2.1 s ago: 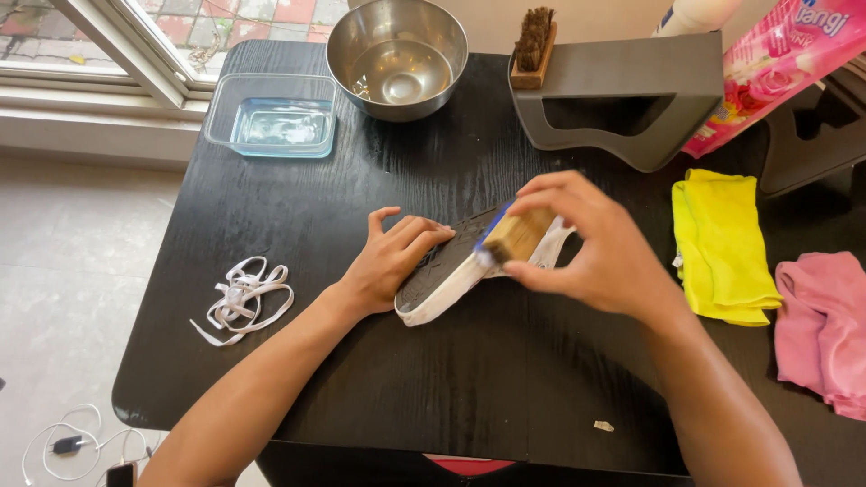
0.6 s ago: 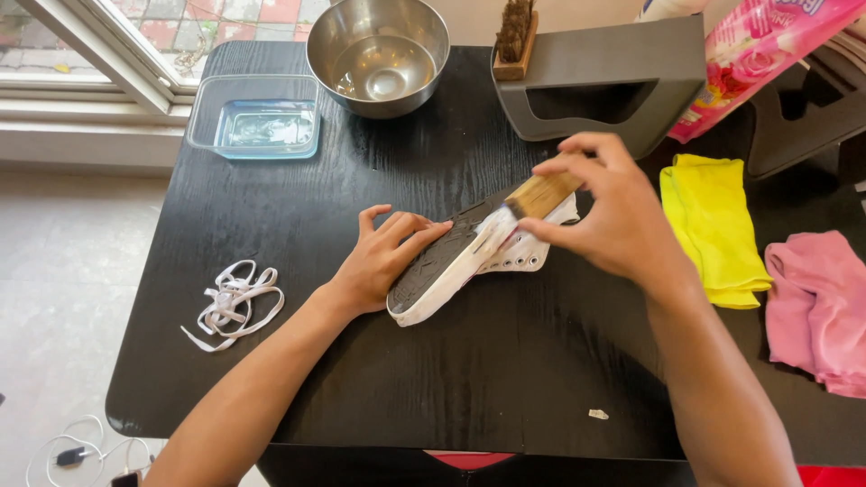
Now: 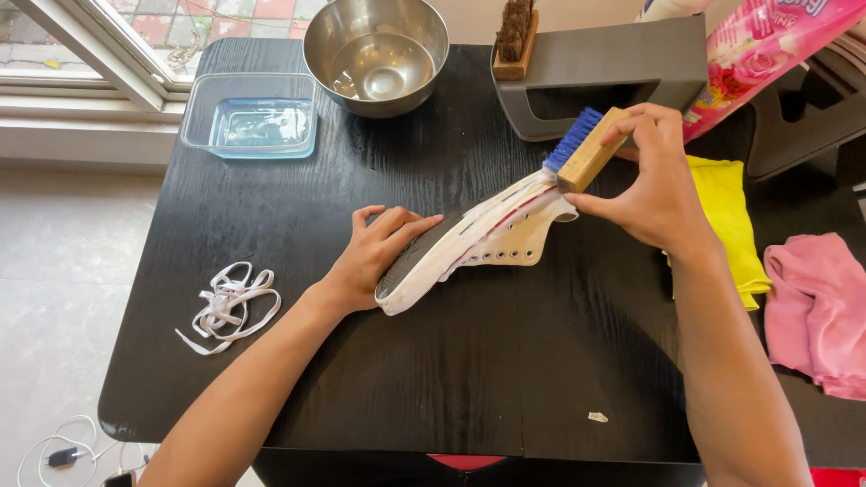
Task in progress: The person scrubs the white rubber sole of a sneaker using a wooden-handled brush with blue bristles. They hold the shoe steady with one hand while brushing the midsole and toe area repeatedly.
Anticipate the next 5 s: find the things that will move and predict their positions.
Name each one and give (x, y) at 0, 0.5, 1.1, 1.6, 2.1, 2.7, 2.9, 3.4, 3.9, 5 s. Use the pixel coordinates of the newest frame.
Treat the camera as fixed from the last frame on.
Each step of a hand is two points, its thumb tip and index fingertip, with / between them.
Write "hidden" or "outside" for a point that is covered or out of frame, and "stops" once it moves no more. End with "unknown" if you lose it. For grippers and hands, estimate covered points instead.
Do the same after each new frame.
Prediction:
white canvas sneaker: (476, 235) (479, 235) (483, 249) (479, 260) (476, 259) (463, 259) (465, 260) (474, 254) (468, 259) (467, 254)
wooden brush with blue bristles: (586, 149) (607, 148) (583, 168) (561, 191) (553, 192) (515, 213) (513, 216) (546, 189) (518, 209) (515, 207)
left hand: (431, 280)/(436, 220) (428, 277)/(439, 221) (433, 274)/(441, 232) (434, 269)/(451, 238) (431, 267)/(448, 235) (430, 268)/(445, 232) (429, 268)/(446, 234) (433, 282)/(453, 225) stops
right hand: (570, 198)/(611, 139) (590, 194)/(617, 151) (569, 210)/(618, 159) (539, 233)/(589, 189) (535, 236)/(584, 190) (507, 257)/(552, 211) (503, 262)/(543, 217) (529, 228)/(567, 194) (497, 240)/(519, 184) (500, 246)/(516, 180)

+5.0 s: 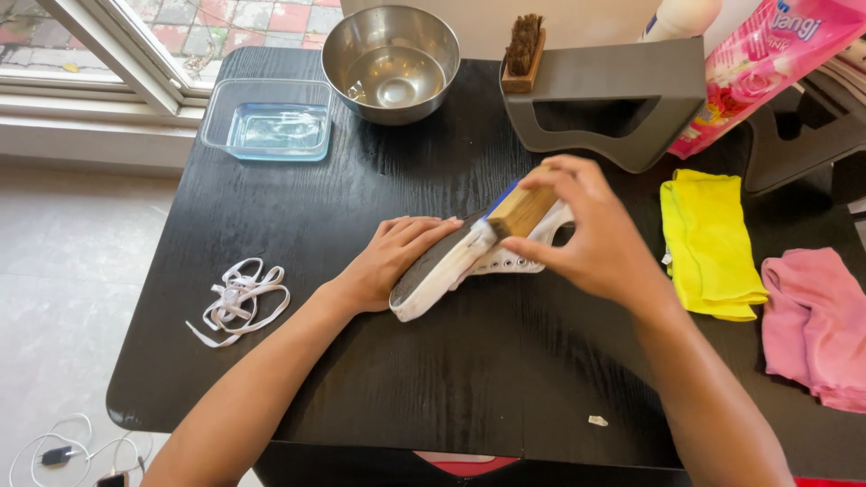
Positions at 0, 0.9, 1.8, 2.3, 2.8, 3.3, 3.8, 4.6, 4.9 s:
white canvas sneaker: (472, 256) (468, 259) (476, 253) (473, 253) (478, 248) (485, 232) (480, 231) stops
wooden brush with blue bristles: (521, 210) (507, 213) (536, 197) (521, 206) (552, 181) (589, 155) (589, 161) (586, 165) (574, 165)
left hand: (438, 287)/(456, 224) (441, 286)/(456, 225) (440, 283)/(456, 226) (432, 280)/(457, 225) (436, 286)/(454, 226) (432, 279)/(447, 216) (432, 275)/(443, 214) stops
right hand: (506, 247)/(522, 184) (509, 258)/(519, 193) (517, 224)/(542, 179) (507, 235)/(523, 184) (533, 203)/(552, 162) (609, 143)/(602, 129) (615, 145)/(598, 146) (609, 148)/(593, 142) (557, 169)/(570, 144)

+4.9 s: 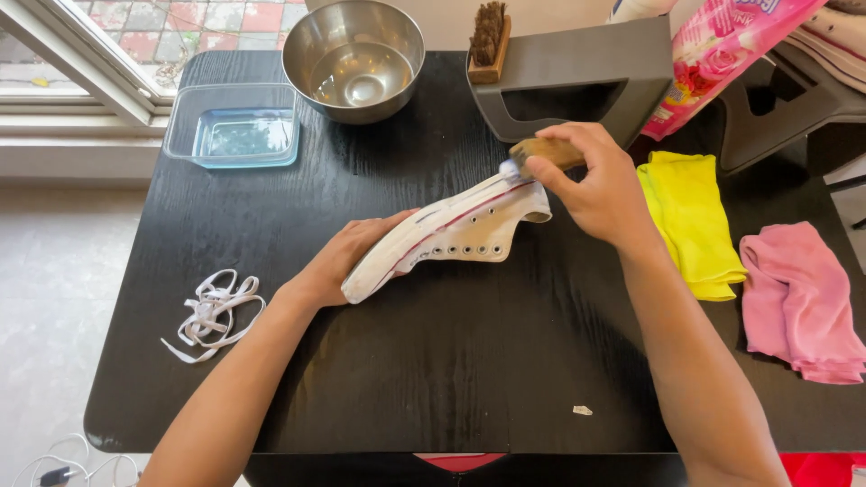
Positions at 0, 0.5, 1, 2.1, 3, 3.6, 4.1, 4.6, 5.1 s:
white canvas sneaker: (449, 230) (449, 228) (447, 231) (452, 243) (451, 250) (452, 241) (451, 241) (454, 233) (454, 228)
wooden brush with blue bristles: (545, 154) (563, 161) (558, 166) (523, 165) (503, 186) (526, 162) (537, 160) (552, 155) (566, 146)
left hand: (408, 271)/(416, 208) (406, 269)/(415, 209) (404, 268)/(414, 210) (408, 283)/(423, 218) stops
right hand: (528, 160)/(540, 132) (585, 131)/(570, 141) (566, 143)/(566, 147) (498, 188)/(513, 145) (476, 213)/(494, 169) (506, 204)/(533, 150) (528, 218)/(544, 146) (548, 208)/(554, 154) (560, 191)/(577, 148)

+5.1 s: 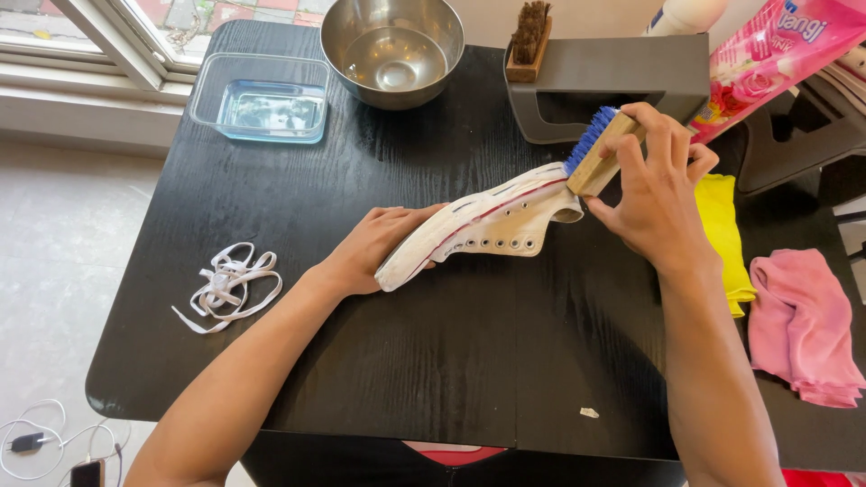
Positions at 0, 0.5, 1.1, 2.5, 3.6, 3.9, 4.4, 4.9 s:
white canvas sneaker: (479, 222) (482, 227) (481, 234) (477, 241) (480, 237) (480, 239) (468, 242) (469, 244)
wooden brush with blue bristles: (599, 152) (606, 158) (568, 166) (537, 181) (557, 179) (555, 174) (509, 208) (503, 212)
left hand: (433, 263)/(449, 210) (418, 276)/(448, 212) (429, 275)/(454, 210) stops
right hand: (586, 196)/(611, 155) (594, 181)/(648, 136) (545, 182)/(566, 145) (510, 207)/(531, 166) (531, 205)/(549, 166) (527, 206)/(543, 167) (494, 241)/(497, 188) (488, 247)/(493, 190)

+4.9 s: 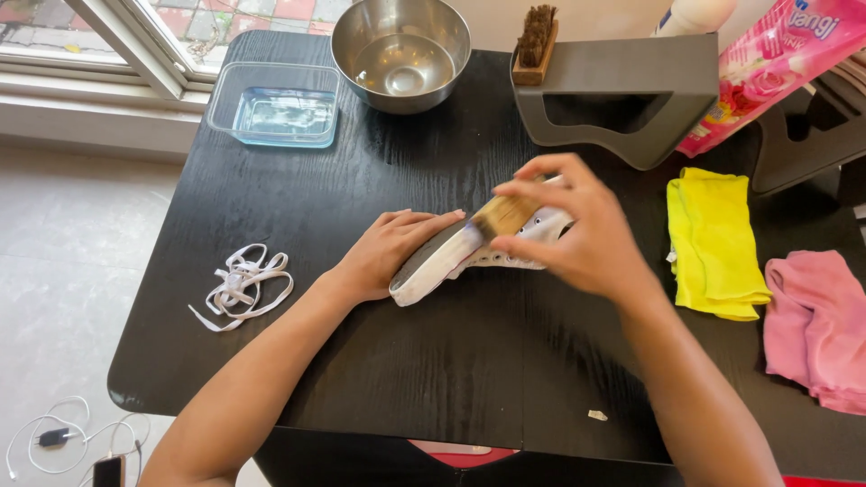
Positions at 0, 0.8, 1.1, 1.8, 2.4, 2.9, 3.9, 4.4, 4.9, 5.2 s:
white canvas sneaker: (475, 245) (451, 244) (444, 247) (447, 249) (478, 246) (478, 246) (483, 237) (486, 229) stops
wooden brush with blue bristles: (507, 212) (476, 241) (472, 243) (483, 230) (525, 203) (538, 196) (572, 161) (595, 146) (598, 151) (605, 148)
right hand: (493, 247)/(497, 191) (453, 294)/(453, 234) (452, 289)/(453, 236) (465, 283)/(469, 226) (509, 229)/(514, 184) (514, 226)/(526, 179) (561, 206)/(570, 159) (580, 197)/(597, 151) (586, 199)/(609, 158) (595, 195)/(618, 159)

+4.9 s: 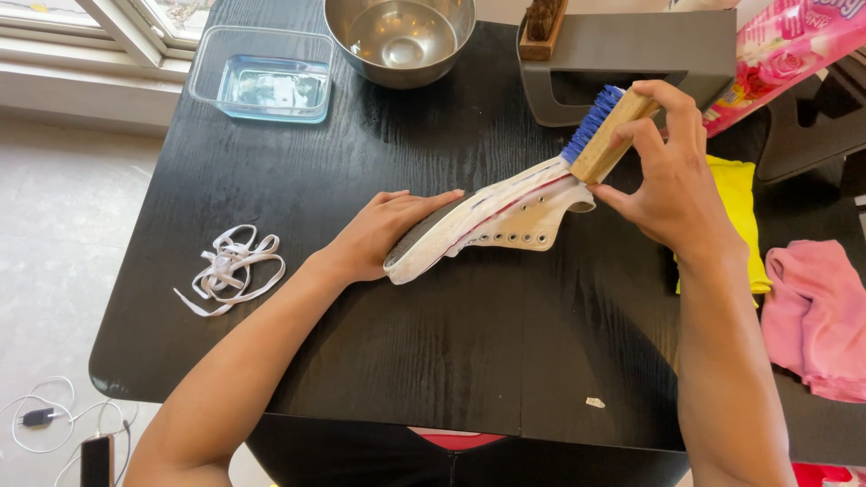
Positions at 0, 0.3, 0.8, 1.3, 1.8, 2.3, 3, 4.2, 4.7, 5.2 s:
white canvas sneaker: (489, 216) (489, 215) (489, 218) (491, 220) (491, 221) (483, 230) (484, 234) (502, 220) stops
wooden brush with blue bristles: (609, 134) (616, 132) (624, 140) (634, 151) (615, 146) (570, 169) (564, 168) hidden hidden (669, 464)
right hand: (593, 185)/(621, 142) (602, 181)/(629, 144) (611, 190)/(640, 145) (632, 173)/(674, 125) (610, 150)/(625, 132) (546, 194)/(575, 150) (538, 194)/(566, 149) unknown

